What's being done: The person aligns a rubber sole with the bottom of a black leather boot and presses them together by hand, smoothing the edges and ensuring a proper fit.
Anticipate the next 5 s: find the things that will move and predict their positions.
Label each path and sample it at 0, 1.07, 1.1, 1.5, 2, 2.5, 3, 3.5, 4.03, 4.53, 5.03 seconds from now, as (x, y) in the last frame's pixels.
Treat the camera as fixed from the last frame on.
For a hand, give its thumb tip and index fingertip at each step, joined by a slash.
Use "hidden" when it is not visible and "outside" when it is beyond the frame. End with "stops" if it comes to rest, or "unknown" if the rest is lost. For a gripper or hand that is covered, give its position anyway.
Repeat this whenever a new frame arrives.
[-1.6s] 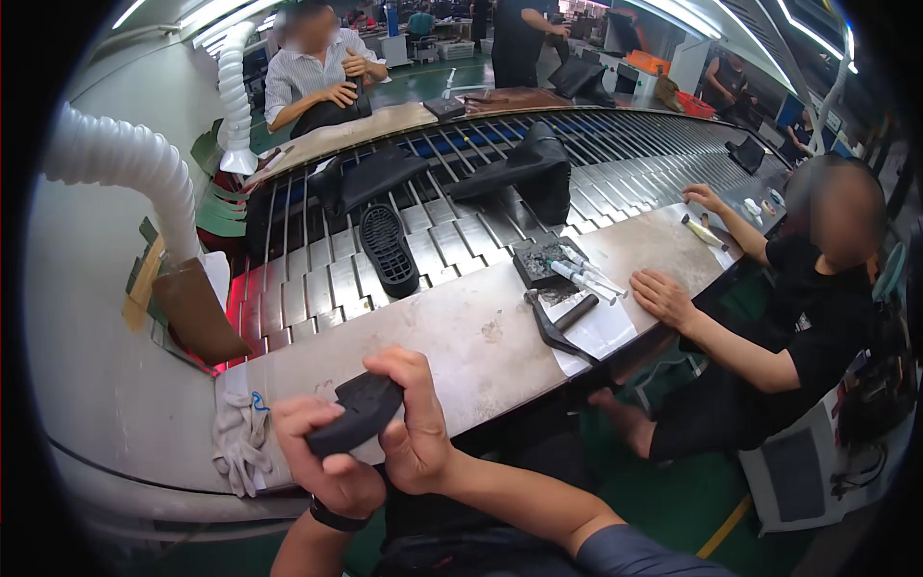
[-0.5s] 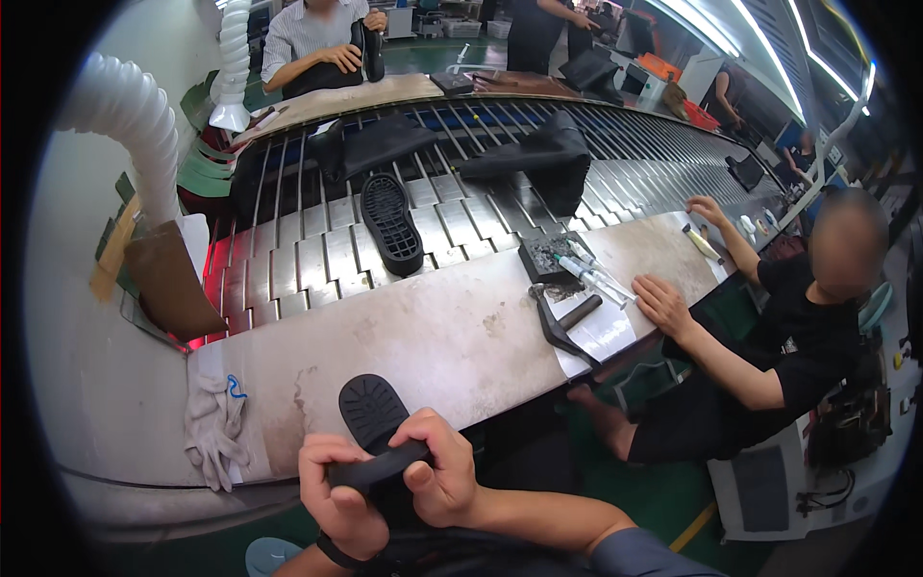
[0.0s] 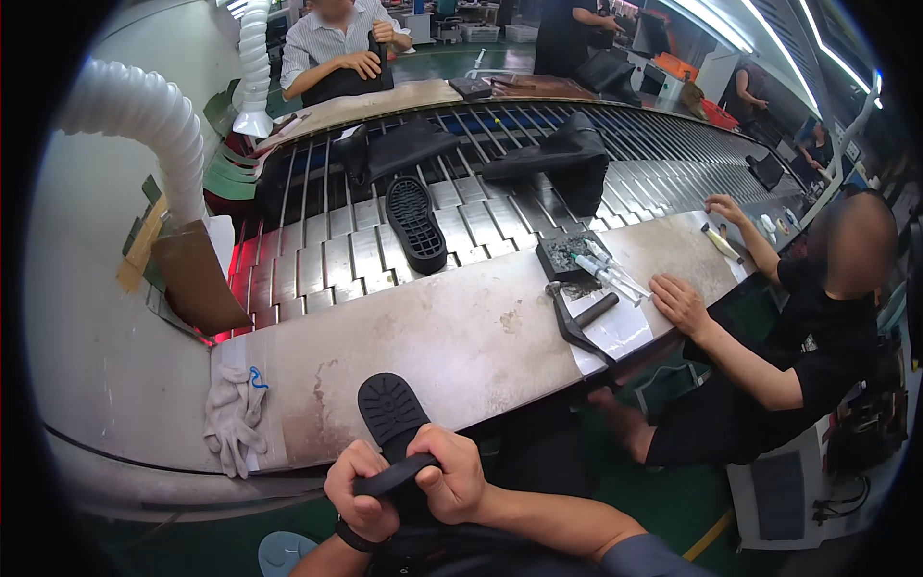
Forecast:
black rubber sole: (395, 440) (406, 385) (412, 376) (398, 347) (399, 342) (398, 330) (407, 340) (436, 322) stops
tall black leather boot: hidden hidden hidden (276, 179) (283, 183) (294, 176) (310, 123) (627, 459) (620, 481) (588, 491) (586, 460)
left hand: (365, 507)/(377, 473) (363, 270)/(374, 299) (367, 249)/(384, 282) (339, 244)/(321, 238) (276, 181)/(246, 180) (289, 182)/(265, 180) (299, 176)/(264, 149) (459, 470)/(459, 381) (545, 489)/(560, 435) (589, 435)/(544, 353) (577, 434)/(558, 382)
right hand: (422, 470)/(414, 446) (422, 303)/(422, 292) (420, 280)/(422, 269) (412, 448)/(419, 385) (444, 441)/(426, 380) (439, 426)/(425, 381) (437, 418)/(433, 374) (620, 423)/(599, 389) (587, 525)/(591, 490) (585, 489)/(566, 445) (579, 438)/(538, 437)

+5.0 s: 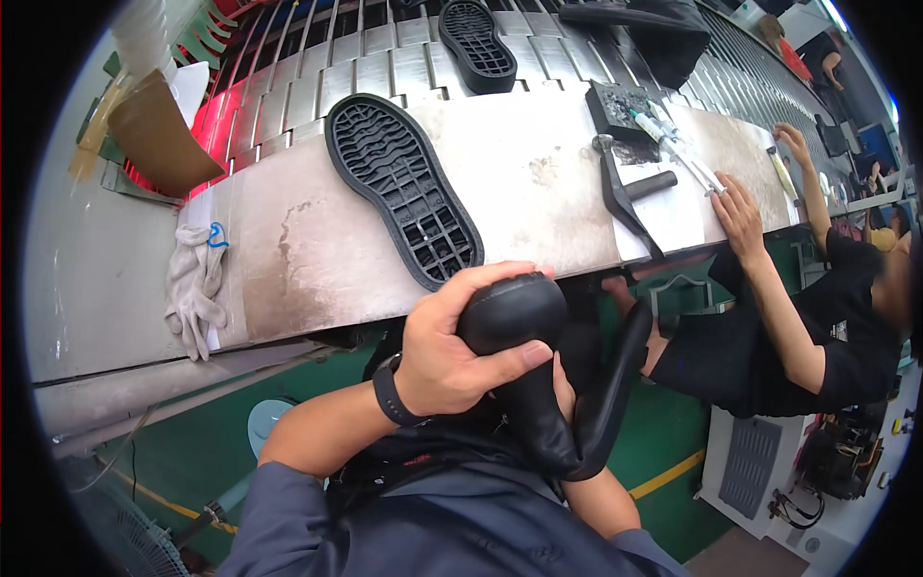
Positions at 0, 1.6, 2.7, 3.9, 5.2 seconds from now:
black rubber sole: (405, 192) (418, 204) (373, 343) (402, 312) (415, 316)
tall black leather boot: (545, 397) (566, 396) (519, 407) (390, 423) (408, 414)
left hand: (544, 349)/(529, 264) (337, 104)/(335, 85) (244, 302)/(375, 233) (378, 451)/(434, 245) (396, 429)/(452, 257)
right hand: (561, 344)/(511, 332) (595, 352)/(554, 339) (604, 350)/(532, 311) (443, 452)/(440, 363) (442, 443)/(449, 360)

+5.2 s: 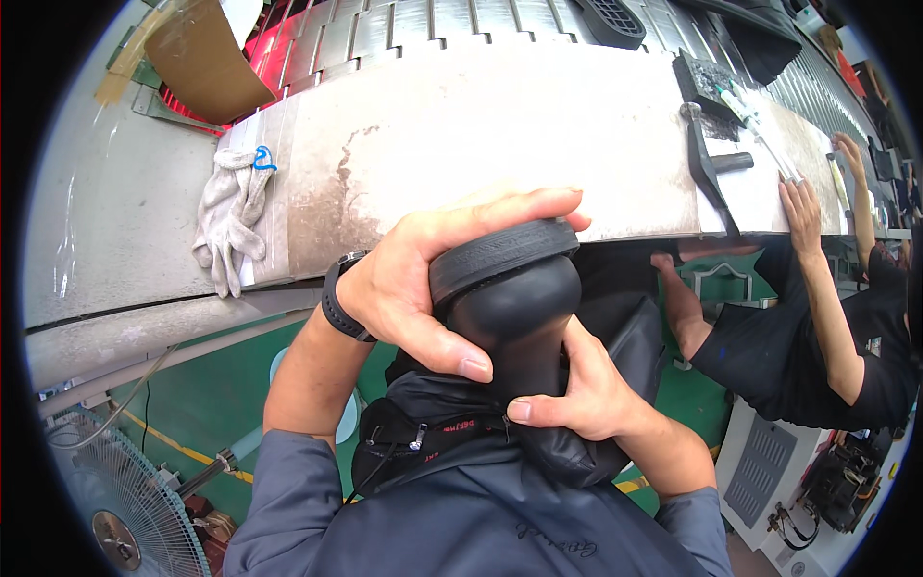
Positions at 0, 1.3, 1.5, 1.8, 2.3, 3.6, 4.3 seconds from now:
black rubber sole: (500, 255) (553, 223) (556, 221) (578, 230) (579, 244) (619, 259) (609, 228)
tall black leather boot: (534, 364) (553, 350) (554, 347) (545, 353) (539, 365) (597, 379) (578, 380)
left hand: (473, 384)/(566, 189) (539, 258)/(550, 195) (546, 245)/(544, 191) (557, 179)/(486, 227) (560, 207)/(483, 229) (572, 317)/(588, 246) (624, 292)/(562, 213)
right hand: (509, 403)/(520, 312) (547, 371)/(534, 290) (543, 373)/(530, 293) (526, 389)/(525, 292) (517, 402)/(527, 307) (655, 356)/(556, 318) (609, 394)/(524, 330)

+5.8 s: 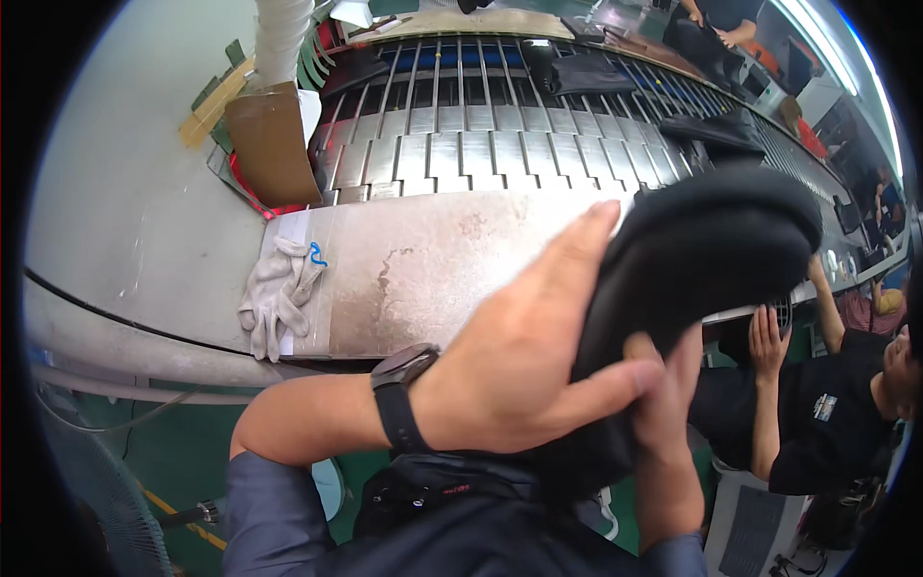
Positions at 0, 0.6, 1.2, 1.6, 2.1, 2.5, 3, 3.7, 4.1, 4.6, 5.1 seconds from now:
black rubber sole: (642, 231) (637, 173) (632, 174) (615, 161) (590, 176) (584, 178) (588, 172) (591, 167) (592, 160) (597, 154) (591, 161)
tall black leather boot: (635, 339) (556, 255) (550, 234) (535, 245) (509, 254) (508, 251) (510, 253) (511, 251) (516, 244) stops
left hand: (639, 356)/(609, 198) (599, 239)/(564, 133) (588, 231)/(551, 130) (585, 227)/(541, 134) (566, 208)/(551, 125) (570, 214)/(562, 123) (567, 213)/(546, 130) (570, 219)/(535, 124) (568, 221)/(534, 125) (567, 229)/(525, 127) (569, 222)/(515, 126)
right hand: (612, 338)/(637, 268) (645, 257)/(668, 220) (609, 121)/(602, 98) (600, 127)/(611, 108) (575, 189)/(586, 148) (570, 189)/(585, 152) (573, 182)/(586, 167) (579, 126)/(603, 158) (578, 134)/(607, 162) (585, 90)/(600, 143) (554, 103)/(610, 139)

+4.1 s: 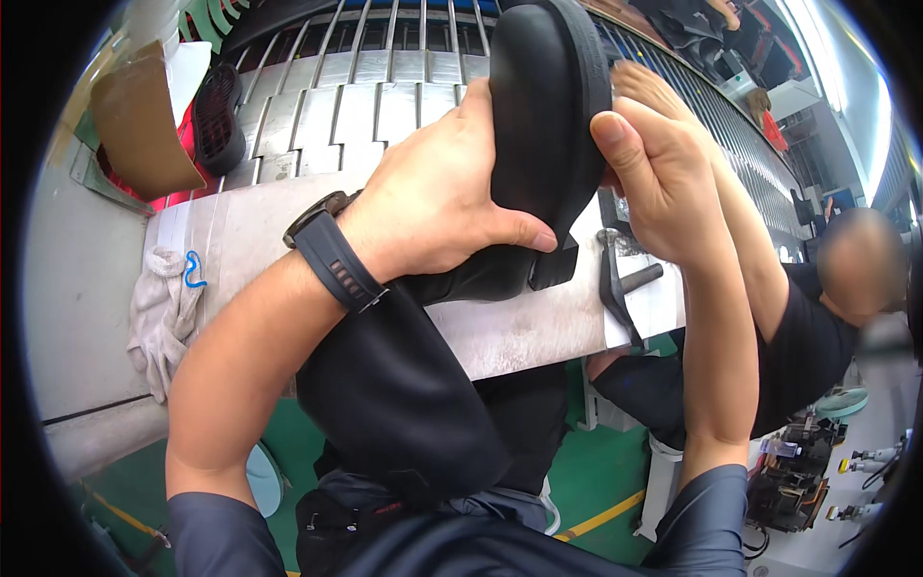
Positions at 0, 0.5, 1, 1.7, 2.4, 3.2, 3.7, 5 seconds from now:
black rubber sole: (588, 151) (600, 147) (590, 155) (652, 161) (669, 136) (566, 212) (580, 206) (569, 211)
tall black leather boot: (461, 267) (473, 268) (466, 273) (507, 261) (464, 323) (380, 257) (460, 185) (454, 193)
left hand: (537, 231)/(501, 84) (533, 240)/(488, 86) (538, 233)/(473, 84) (539, 272)/(496, 90) (546, 299)/(509, 122) (442, 192)/(336, 97) (580, 145)/(470, 60) (511, 140)/(448, 49)
right hand: (584, 114)/(609, 158) (622, 51)/(605, 130) (554, 59)/(623, 127) outside/(636, 120) (550, 152)/(625, 89) (563, 305)/(526, 259) (594, 201)/(548, 251) (648, 73)/(599, 56)

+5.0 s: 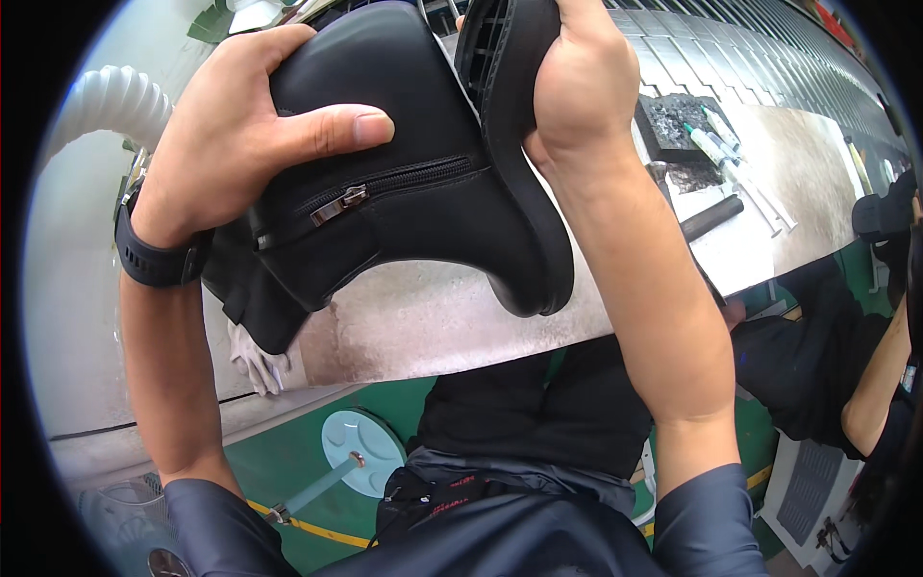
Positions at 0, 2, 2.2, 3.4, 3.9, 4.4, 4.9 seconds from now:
black rubber sole: (526, 159) (577, 398) (544, 468) (560, 246) (578, 242) (578, 241) (579, 210)
tall black leather boot: (382, 188) (383, 412) (384, 457) (434, 313) (450, 314) (445, 313) (429, 308)
left hand: (382, 127)/(337, 72) (463, 476)/(351, 332) (451, 491)/(360, 394) (523, 370)/(506, 286) (542, 375)/(517, 293) (539, 388)/(512, 301) (616, 357)/(507, 233)
right hand: outside (644, 470)/(537, 209) outside/(482, 365) (574, 305)/(587, 234) (616, 293)/(616, 238) (601, 314)/(605, 269) (550, 256)/(619, 281)

